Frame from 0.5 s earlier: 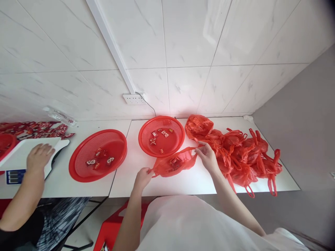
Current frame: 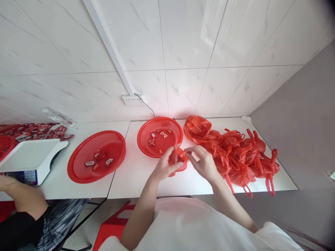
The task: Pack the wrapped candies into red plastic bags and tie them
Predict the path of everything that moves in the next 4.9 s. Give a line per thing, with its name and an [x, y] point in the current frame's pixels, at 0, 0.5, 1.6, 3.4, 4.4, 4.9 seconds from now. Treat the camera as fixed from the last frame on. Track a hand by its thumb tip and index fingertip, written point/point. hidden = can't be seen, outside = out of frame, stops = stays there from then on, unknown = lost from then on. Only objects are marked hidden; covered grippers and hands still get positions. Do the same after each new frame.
red plastic bag: [177, 160] [178, 173] [180, 173] [186, 168] [203, 148] [203, 148]
left hand: [181, 163]/[181, 149] [181, 157]/[184, 166] [177, 167]/[181, 166] [163, 173]/[162, 177] [163, 172]/[162, 177] unknown
right hand: [188, 154]/[184, 152] [187, 160]/[183, 160] [181, 158]/[180, 160] [193, 167]/[190, 167] [193, 135]/[192, 135] [193, 126]/[192, 123]

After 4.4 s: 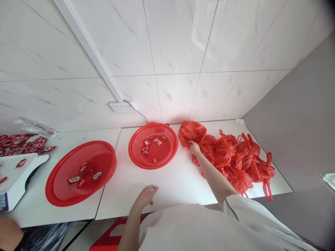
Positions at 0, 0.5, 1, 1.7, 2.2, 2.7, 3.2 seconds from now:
red plastic bag: hidden [189, 133] [184, 144] [173, 169] [168, 171] [168, 179] [169, 183]
right hand: [189, 143]/[188, 143] [189, 133]/[188, 129] unknown

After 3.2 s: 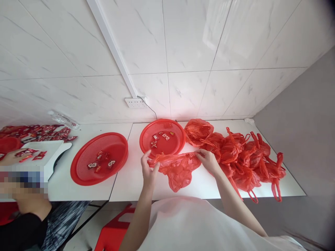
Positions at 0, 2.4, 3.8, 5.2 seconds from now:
red plastic basket: [162, 138] [162, 138] [162, 138] [174, 136]
right hand: [197, 154]/[194, 155] [188, 172]/[178, 162] [179, 177]/[175, 174] [176, 155]/[176, 149]

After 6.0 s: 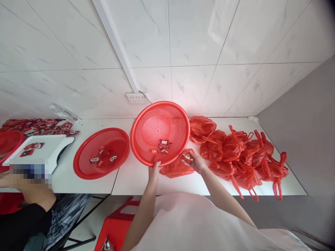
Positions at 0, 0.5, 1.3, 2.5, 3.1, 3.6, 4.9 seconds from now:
red plastic basket: [160, 134] [155, 137] [175, 143] [172, 142] [172, 143] [150, 139] [144, 139]
handful of wrapped candies: [187, 158] [178, 164] stops
handful of wrapped candies: [164, 146] [161, 149] [176, 153] [175, 157] [171, 165] [186, 157] hidden
orange-red wrapped candy: [154, 151] [151, 155] [168, 161] [165, 160] [167, 162] [145, 157] [182, 160]
left hand: [160, 160]/[159, 156] [158, 164]/[158, 160] [168, 172]/[168, 168] [164, 171]/[164, 167] [165, 171]/[165, 168] [146, 166]/[145, 163] [146, 168]/[144, 167]
right hand: [189, 152]/[186, 153] [185, 152]/[182, 153] [178, 155]/[178, 151] [169, 161]/[171, 151] [169, 168]/[168, 167] [184, 158]/[185, 160] [182, 157]/[182, 152]

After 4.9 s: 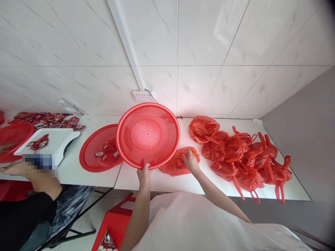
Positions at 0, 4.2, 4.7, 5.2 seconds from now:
red plastic basket: [148, 135] [94, 148] stops
orange-red wrapped candy: [184, 158] [172, 164] stops

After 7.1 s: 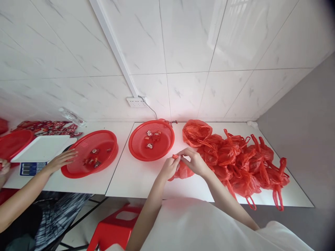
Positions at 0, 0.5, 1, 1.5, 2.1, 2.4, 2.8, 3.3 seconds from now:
red plastic bag: [182, 169] [180, 164] [177, 178] [179, 165] [177, 173] [178, 175] [204, 164] [227, 164]
pile of tied red bags: [244, 165] [244, 165] [244, 165] [244, 165] [244, 165] [244, 165] [246, 162] [265, 161]
left hand: [180, 155]/[180, 163] [178, 163]/[182, 161] [174, 166]/[180, 167] [171, 161]/[172, 162] [161, 167]/[160, 170] [166, 171]/[166, 171] [166, 175]/[165, 177] [165, 176]/[165, 178]
right hand: [183, 157]/[177, 155] [184, 167]/[183, 169] [176, 158]/[174, 159] [187, 151]/[187, 158] [188, 153]/[189, 155] [173, 177]/[173, 162] [206, 163]/[201, 156] [229, 162]/[222, 156]

